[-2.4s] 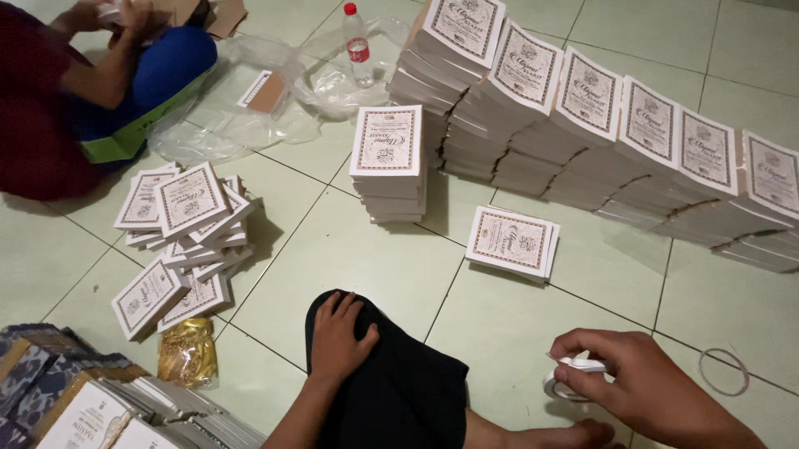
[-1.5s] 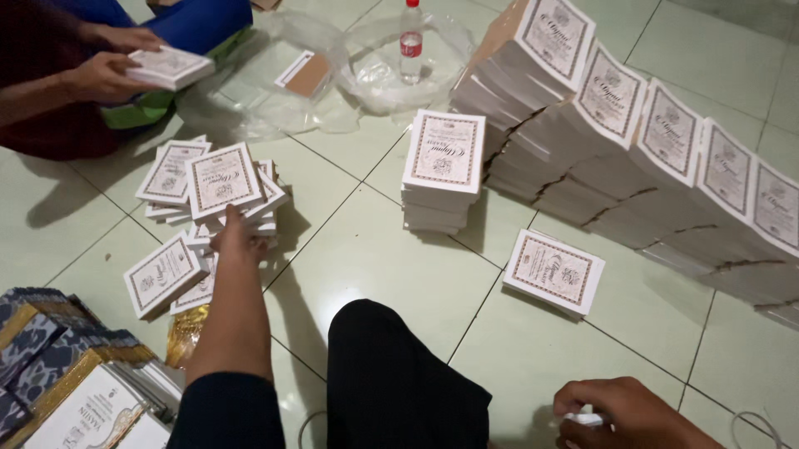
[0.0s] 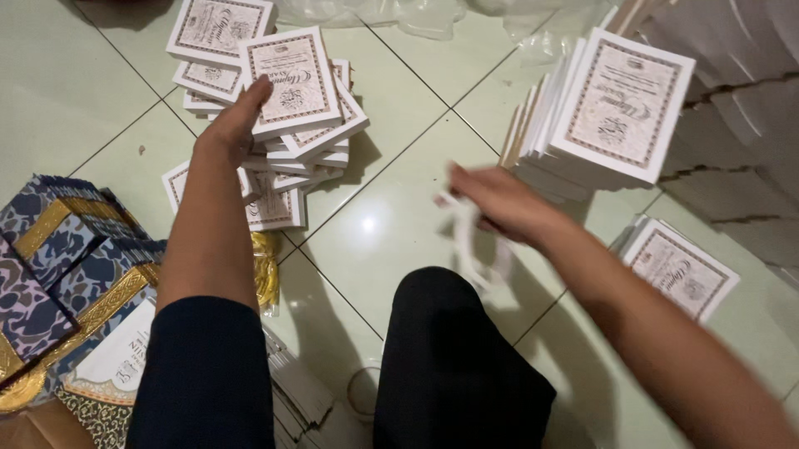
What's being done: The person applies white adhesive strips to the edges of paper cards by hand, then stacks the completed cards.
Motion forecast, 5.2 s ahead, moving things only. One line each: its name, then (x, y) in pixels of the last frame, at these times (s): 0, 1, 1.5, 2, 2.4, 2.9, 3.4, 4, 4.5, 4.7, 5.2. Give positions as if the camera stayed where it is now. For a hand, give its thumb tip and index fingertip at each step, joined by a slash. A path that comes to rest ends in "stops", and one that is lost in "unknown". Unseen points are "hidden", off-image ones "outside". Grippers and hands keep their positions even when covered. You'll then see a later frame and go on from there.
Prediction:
white adhesive tape roll: (481, 253) (347, 207) (360, 208) (385, 288) (526, 365) hidden hidden outside outside outside outside
bunch of white booklets: (297, 95) (288, 135) (293, 148) (314, 241) (441, 264) outside outside outside outside stops
left hand: (271, 78)/(257, 82) (254, 114)/(246, 136) (261, 140)/(252, 149) (291, 262)/(285, 242) (387, 303)/(393, 244) outside/(686, 407) outside/(692, 387) outside/(700, 375) (655, 444)/(679, 362) (658, 447)/(686, 366) (644, 446)/(689, 370)
right hand: (450, 163)/(446, 201) (332, 140)/(355, 150) (314, 152)/(363, 146) (354, 266)/(389, 218) (493, 337)/(555, 269) outside outside outside outside outside outside

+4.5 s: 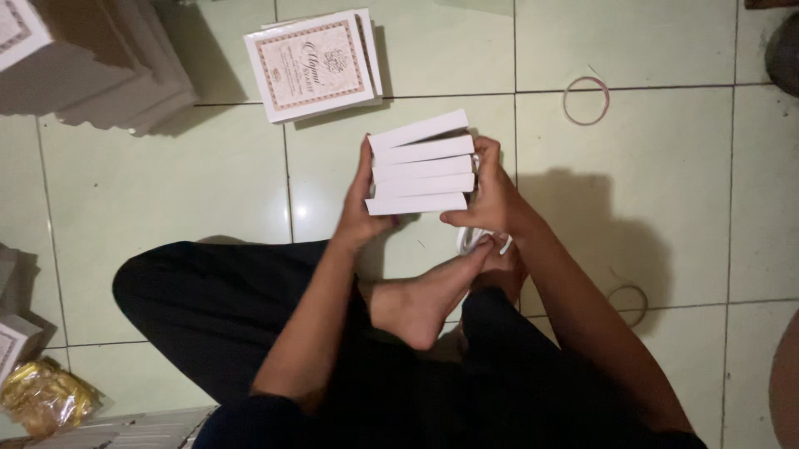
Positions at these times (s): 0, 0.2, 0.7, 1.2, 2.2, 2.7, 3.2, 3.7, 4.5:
white adhesive tape roll: (482, 242) (471, 241) (474, 244) (489, 218) (519, 197) (535, 240) (548, 264) (560, 269) (539, 261)
bunch of white booklets: (421, 166) (422, 165) (421, 169) (418, 168) (446, 185) (424, 207) stops
white booklet with ornate border: (311, 66) (311, 66) (311, 66) (311, 66) (311, 66) (310, 64) (284, 32) (251, 32) (311, 67)
left hand: (399, 218)/(365, 137) (405, 217)/(369, 136) (398, 225)/(371, 137) (393, 223)/(382, 139) (416, 193)/(401, 189) (365, 150)/(329, 74) (243, 21)/(234, 18) (216, 5)/outside (357, 184)/(337, 181)
right hand: (445, 217)/(473, 148) (450, 213)/(468, 156) (457, 217)/(469, 155) (453, 227)/(474, 140) (478, 155)/(492, 139) (517, 179)/(540, 169) (545, 212)/(559, 203) (561, 214)/(573, 209) (536, 200)/(543, 184)

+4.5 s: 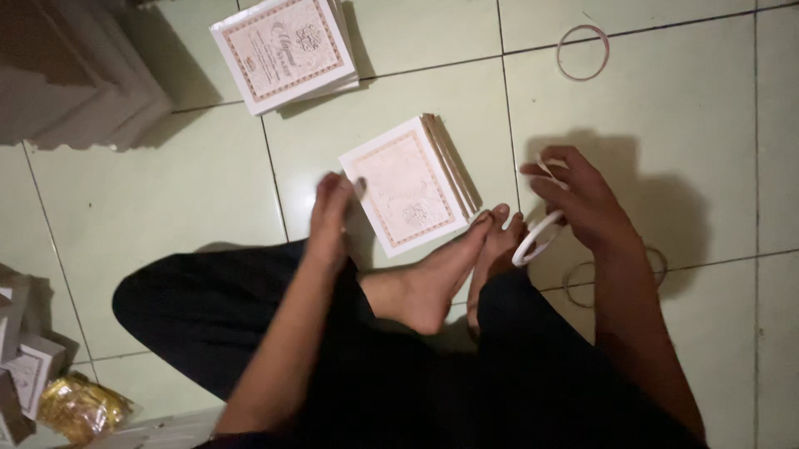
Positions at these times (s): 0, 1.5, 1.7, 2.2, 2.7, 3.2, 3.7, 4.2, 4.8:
white adhesive tape roll: (539, 237) (511, 221) (501, 215) (485, 200) (504, 262) (470, 297) (468, 303) (470, 305) (466, 290)
bunch of white booklets: (408, 185) (432, 182) (422, 183) (398, 186) (405, 186) stops
left hand: (347, 168)/(329, 167) (429, 177)/(392, 163) (416, 183)/(378, 176) (389, 190)/(360, 185) (349, 199)/(338, 189) (426, 237)/(414, 217) (434, 252)/(424, 230) (444, 254)/(444, 224) (443, 252)/(456, 234)
right hand: (533, 173)/(541, 157) (473, 172)/(479, 165) (461, 163)/(465, 158) (440, 158)/(442, 144) (473, 211)/(462, 192) (443, 259)/(423, 231) (440, 268)/(435, 230) (443, 277)/(458, 219) (444, 259)/(465, 224)

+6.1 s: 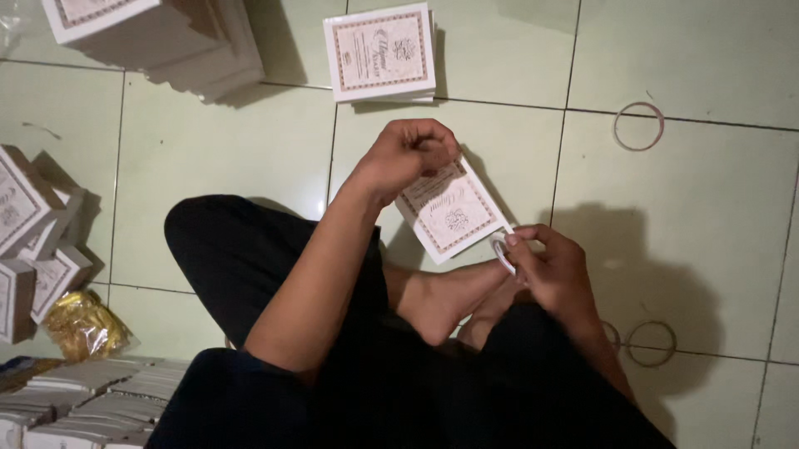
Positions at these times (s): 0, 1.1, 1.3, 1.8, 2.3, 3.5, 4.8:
white adhesive tape roll: (506, 257) (510, 271) (512, 267) (512, 258) (512, 259) (515, 262) (556, 277)
left hand: (454, 159)/(458, 153) (445, 139)/(445, 132) (447, 140)/(446, 134) (446, 141)/(446, 136) (446, 142)/(449, 138) (444, 142)/(450, 141) (454, 154)/(446, 129)
right hand: (516, 239)/(512, 239) (505, 230)/(506, 227) (503, 233)/(505, 228) (506, 227)/(510, 233) (504, 230)/(508, 232) (505, 236)/(509, 228) (541, 268)/(551, 262)

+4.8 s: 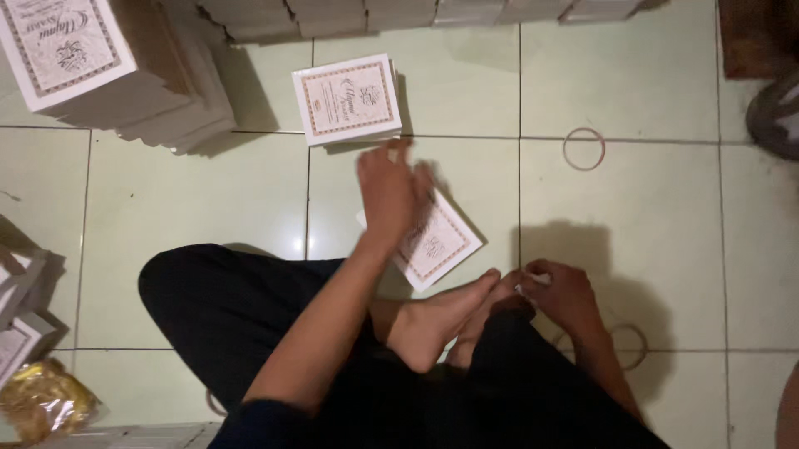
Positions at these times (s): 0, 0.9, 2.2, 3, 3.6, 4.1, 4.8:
white adhesive tape roll: (533, 283) (561, 282) (498, 270) (485, 279) (477, 257) (489, 259) (515, 255)
white booklet with ornate border: (423, 234) (377, 197) (290, 196) stops
left hand: (427, 177)/(416, 154) (350, 219)/(350, 179) (489, 267)/(479, 232) (467, 250)/(472, 244) (426, 192)/(427, 189) (423, 172)/(426, 168) (438, 219)/(443, 221)
right hand: (518, 276)/(527, 269) (546, 261)/(553, 259) (489, 289)/(468, 251) (483, 269)/(482, 255) (481, 245)/(476, 233) (488, 239)/(484, 235) (496, 249)/(495, 245)

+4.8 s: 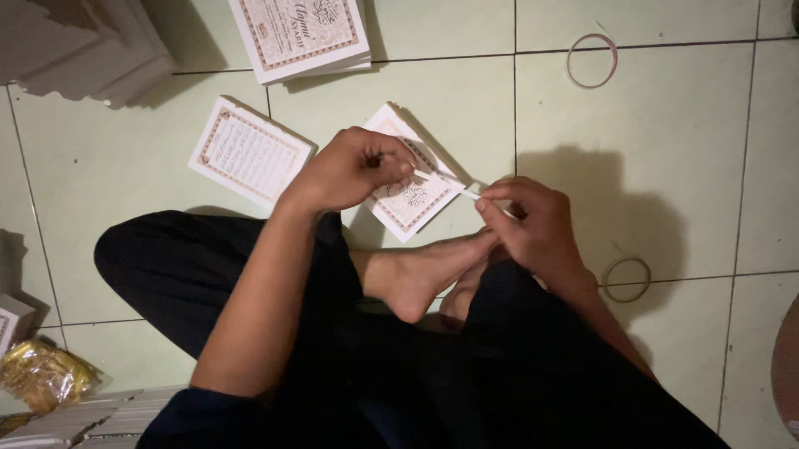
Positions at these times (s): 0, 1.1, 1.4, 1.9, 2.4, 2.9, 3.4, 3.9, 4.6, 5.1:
white adhesive tape roll: (502, 210) hidden hidden (474, 212) (476, 211) (478, 214) (479, 213) (486, 192) (511, 196) (523, 216)
left hand: (412, 174)/(417, 176) (382, 120)/(387, 121) (373, 105)/(375, 107) (382, 108)/(384, 108) (384, 112)/(388, 109) (388, 108)/(388, 110) (459, 177)/(390, 108) (462, 180)/(391, 106) (470, 179)/(435, 115) (486, 239)/(457, 179)
right hand: (481, 204)/(479, 199) (462, 193)/(468, 189) (469, 199)/(469, 194) (472, 199)/(474, 195) (472, 198)/(472, 197) (473, 195)/(475, 194) (470, 194)/(475, 193) (472, 193)/(478, 194) (498, 176)/(506, 181) (520, 192)/(521, 195)

